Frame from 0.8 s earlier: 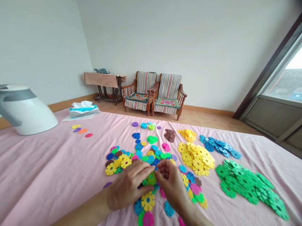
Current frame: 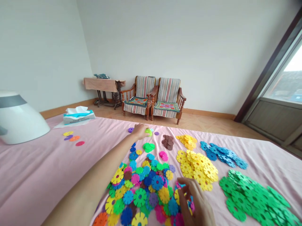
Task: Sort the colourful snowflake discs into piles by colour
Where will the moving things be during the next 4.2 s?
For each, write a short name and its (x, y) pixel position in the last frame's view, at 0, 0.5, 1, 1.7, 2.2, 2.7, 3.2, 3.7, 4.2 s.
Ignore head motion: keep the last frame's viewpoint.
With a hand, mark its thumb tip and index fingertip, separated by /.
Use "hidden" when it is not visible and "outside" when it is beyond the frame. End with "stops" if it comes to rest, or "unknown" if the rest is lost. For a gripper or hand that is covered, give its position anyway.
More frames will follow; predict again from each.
lime green snowflake disc: hidden hidden (129, 185) (131, 178) (138, 149) (149, 131) stops
left hand: (149, 134)/(149, 130) (150, 136)/(151, 131) (132, 185)/(135, 187) (129, 187)/(130, 180) (135, 148)/(138, 148) (148, 127)/(146, 128) (146, 127)/(146, 129) (135, 169)/(139, 172) (151, 191)/(157, 186)
right hand: (182, 190)/(178, 183) (182, 193)/(176, 185) (180, 193)/(175, 188) (180, 194)/(176, 187) (177, 194)/(172, 189) (176, 193)/(172, 188) (176, 193)/(172, 190) (173, 199)/(166, 189) (173, 201)/(166, 197)

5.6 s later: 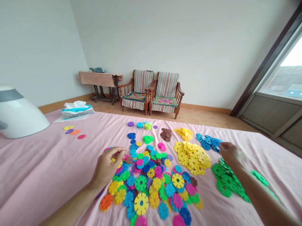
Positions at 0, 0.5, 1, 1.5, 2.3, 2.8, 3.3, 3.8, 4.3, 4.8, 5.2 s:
large yellow snowflake disc: (117, 163) (117, 163) (115, 164) (117, 159) (172, 160) (196, 150) hidden hidden hidden hidden hidden
large yellow snowflake disc: (178, 181) (178, 181) (178, 181) (178, 181) (178, 181) (178, 181) (179, 180) (196, 152) hidden hidden hidden
large yellow snowflake disc: (103, 173) (103, 173) (103, 173) (103, 173) (103, 173) hidden hidden hidden (103, 170) (115, 159) (148, 179)
left hand: (125, 152)/(126, 152) (115, 144)/(116, 146) (117, 167)/(117, 160) (119, 160)/(115, 161) (135, 163)/(135, 161) (120, 147)/(119, 147) (116, 144)/(114, 146) (115, 144)/(114, 146) (104, 172)/(103, 166) (117, 161)/(116, 163) (146, 182)/(145, 182)

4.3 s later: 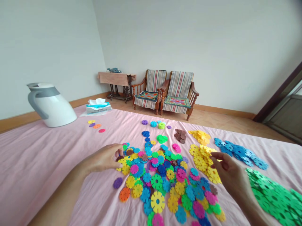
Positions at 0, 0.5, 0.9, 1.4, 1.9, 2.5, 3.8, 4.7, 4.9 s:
large yellow snowflake disc: (122, 163) (134, 153) (167, 177) (214, 152) hidden hidden hidden hidden hidden
left hand: (122, 164)/(122, 159) (134, 156)/(133, 158) (163, 180)/(162, 180) (141, 146)/(139, 148) (142, 162)/(149, 164) (148, 167)/(154, 161) (139, 140)/(145, 141) (151, 148)/(156, 148) (149, 154)/(151, 156)
right hand: (212, 159)/(211, 156) (195, 164)/(192, 164) (169, 182)/(169, 185) (219, 157)/(217, 156) (194, 183)/(181, 176) (176, 165)/(169, 159) (182, 174)/(172, 169) (198, 179)/(191, 174) (198, 179)/(191, 173)

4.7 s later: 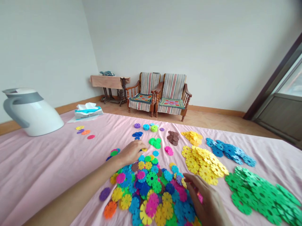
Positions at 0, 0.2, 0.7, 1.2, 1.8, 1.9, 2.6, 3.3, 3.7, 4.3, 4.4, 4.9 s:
small green snowflake disc: (148, 159) (148, 159) hidden hidden (156, 145) stops
large green snowflake disc: (152, 179) (152, 179) (152, 179) (152, 179) (152, 179) (152, 179) (155, 169) (242, 174) hidden hidden hidden hidden
heap of mixed-colour snowflake discs: (152, 188) (152, 188) (152, 188) (152, 188) (152, 188) (152, 188) (152, 188) (152, 188) (152, 188) (157, 194) stops
left hand: (143, 152)/(148, 152) (140, 159)/(142, 161) (157, 164)/(158, 164) (158, 160)/(155, 162) (153, 144)/(155, 146) (154, 152)/(155, 154) (158, 172)/(160, 173) (141, 152)/(142, 153) (143, 168)/(146, 167) (129, 175)/(141, 164) (139, 202)/(151, 180) (135, 196)/(143, 172)
right hand: (189, 183)/(183, 178) (189, 182)/(183, 177) (191, 182)/(185, 176) (191, 181)/(185, 176) (191, 181)/(185, 177) (191, 181)/(185, 177) (188, 185)/(180, 180) (248, 175)/(247, 174) (250, 171)/(248, 168) (225, 173)/(222, 169) (224, 173)/(221, 170) (220, 174)/(217, 171)

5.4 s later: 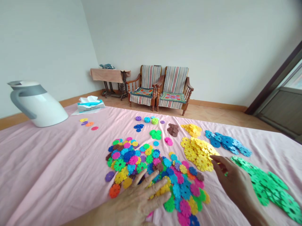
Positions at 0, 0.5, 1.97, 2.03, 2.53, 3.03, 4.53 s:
small purple snowflake disc: hidden hidden (155, 167) (155, 167) (167, 131) hidden (159, 123)
left hand: outside/(173, 192) (149, 207)/(156, 174) (153, 168)/(154, 169) (154, 167)/(153, 167) (121, 133)/(121, 134) (115, 132)/(115, 131) (110, 130)/(111, 130)
right hand: (214, 162)/(211, 161) (212, 163)/(209, 161) (177, 172)/(173, 173) (167, 173)/(165, 173) (167, 132)/(169, 133) (162, 120)/(165, 119) (163, 121)/(166, 120)

